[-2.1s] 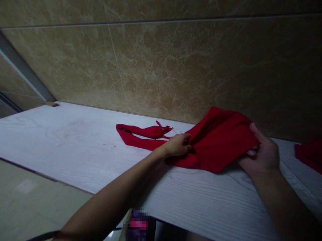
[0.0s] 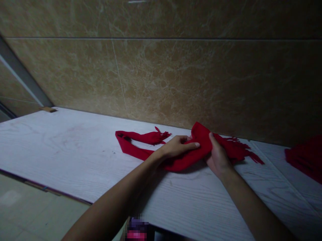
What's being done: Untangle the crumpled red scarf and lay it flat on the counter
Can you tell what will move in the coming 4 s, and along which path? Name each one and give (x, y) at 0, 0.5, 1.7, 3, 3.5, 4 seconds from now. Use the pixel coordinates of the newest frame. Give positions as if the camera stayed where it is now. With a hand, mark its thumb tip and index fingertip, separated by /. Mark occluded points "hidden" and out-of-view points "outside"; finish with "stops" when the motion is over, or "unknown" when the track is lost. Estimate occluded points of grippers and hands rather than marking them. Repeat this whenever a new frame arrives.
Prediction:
red fringed scarf: (200, 139) (193, 136) (194, 146) (189, 144) (190, 148) (191, 146)
left hand: (199, 145)/(195, 149) (190, 133)/(186, 142) (196, 134)/(189, 141) (182, 133)/(184, 135) (196, 138)/(191, 140) (196, 137)/(193, 139)
right hand: (208, 130)/(197, 131) (195, 141)/(199, 141) (199, 135)/(195, 135) (196, 147)/(195, 145) (198, 136)/(192, 139) (197, 139)/(195, 139)

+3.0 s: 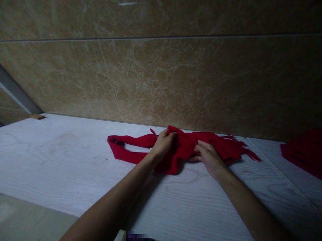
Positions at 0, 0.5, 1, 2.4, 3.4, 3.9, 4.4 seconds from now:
red fringed scarf: (184, 145) (185, 149) (186, 148) (185, 135) (191, 135) (189, 138) (188, 136)
left hand: (177, 134)/(179, 136) (191, 139)/(186, 142) (191, 138)/(188, 140) (174, 121)/(181, 125) (174, 138)/(179, 137) (185, 148)/(184, 139) (179, 132)/(178, 137)
right hand: (192, 148)/(190, 146) (192, 137)/(188, 141) (192, 139)/(190, 140) (207, 130)/(203, 130) (205, 131)/(201, 128) (202, 135)/(200, 132) (200, 135)/(196, 135)

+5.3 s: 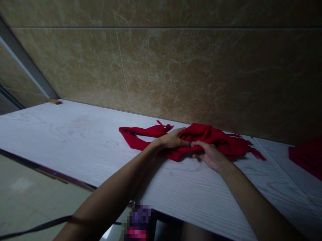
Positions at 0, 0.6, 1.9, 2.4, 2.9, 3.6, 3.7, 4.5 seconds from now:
red fringed scarf: (198, 135) (196, 138) (198, 134) (197, 132) (191, 133) (200, 129) (200, 132) (198, 135)
left hand: (195, 147)/(198, 134) (191, 132)/(187, 129) (195, 145)/(194, 137) (193, 127)/(193, 129) (191, 121)/(191, 125) (193, 133)/(188, 139) (194, 133)/(192, 139) (194, 128)/(191, 131)
right hand: (190, 142)/(192, 142) (192, 149)/(195, 148) (199, 141)/(203, 140) (206, 132)/(211, 132) (197, 140)/(201, 140) (219, 124)/(215, 122) (209, 125)/(200, 124) (214, 128)/(217, 127)

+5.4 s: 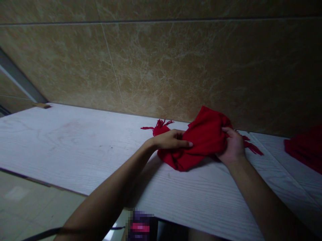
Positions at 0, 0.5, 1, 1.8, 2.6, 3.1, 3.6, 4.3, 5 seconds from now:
red fringed scarf: (202, 137) (196, 134) (203, 131) (195, 132) (199, 133) (195, 133) (199, 143) (200, 136) (196, 135)
left hand: (195, 149)/(189, 146) (194, 147)/(190, 134) (195, 148)/(186, 151) (187, 128)/(183, 130) (194, 142)/(191, 139) (193, 142)/(192, 134) (199, 155)/(191, 158) (202, 146)/(196, 144) (196, 131)/(193, 134)
right hand: (216, 127)/(214, 125) (199, 127)/(195, 125) (230, 118)/(226, 116) (203, 124)/(197, 126) (213, 119)/(199, 123) (197, 134)/(199, 132) (207, 133)/(209, 133) (212, 127)/(209, 124) (207, 124)/(193, 123)

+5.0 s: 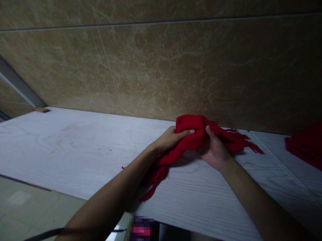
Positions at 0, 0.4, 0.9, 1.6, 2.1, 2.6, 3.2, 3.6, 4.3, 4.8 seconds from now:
red fringed scarf: (195, 135) (194, 131) (194, 135) (201, 148) (189, 140) (187, 141) (191, 139) (198, 136) (192, 136) (190, 135)
left hand: (195, 131)/(192, 135) (193, 132)/(192, 131) (192, 135)/(192, 134) (198, 141)/(197, 139) (186, 126)/(188, 123) (189, 129)/(188, 128) (185, 127)/(186, 130) (191, 138)/(187, 140) (184, 123)/(182, 132) (180, 123)/(176, 128)
right hand: (205, 124)/(192, 123) (199, 131)/(188, 133) (198, 129)/(199, 124) (213, 120)/(205, 122) (194, 130)/(187, 129) (191, 138)/(195, 134) (204, 130)/(207, 129) (213, 124)/(208, 122) (196, 129)/(191, 126) (197, 129)/(196, 128)

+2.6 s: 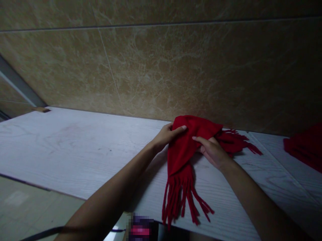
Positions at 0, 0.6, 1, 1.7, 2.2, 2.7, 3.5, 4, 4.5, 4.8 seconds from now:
red fringed scarf: (187, 142) (191, 139) (198, 137) (192, 136) (190, 136) (193, 134) (195, 131) stops
left hand: (189, 129)/(188, 129) (185, 127)/(186, 130) (191, 138)/(187, 140) (184, 123)/(182, 133) (180, 124)/(176, 128) (181, 125)/(178, 132) (192, 150)/(185, 140) (191, 144)/(186, 141) (188, 140)/(185, 131) (185, 138)/(185, 138)
right hand: (191, 139)/(194, 134) (203, 130)/(207, 130) (213, 125)/(207, 122) (196, 130)/(191, 127) (197, 130)/(196, 129) (202, 127)/(201, 131) (200, 126)/(192, 134) (189, 138)/(192, 142) (187, 139)/(187, 143) (186, 139)/(185, 139)

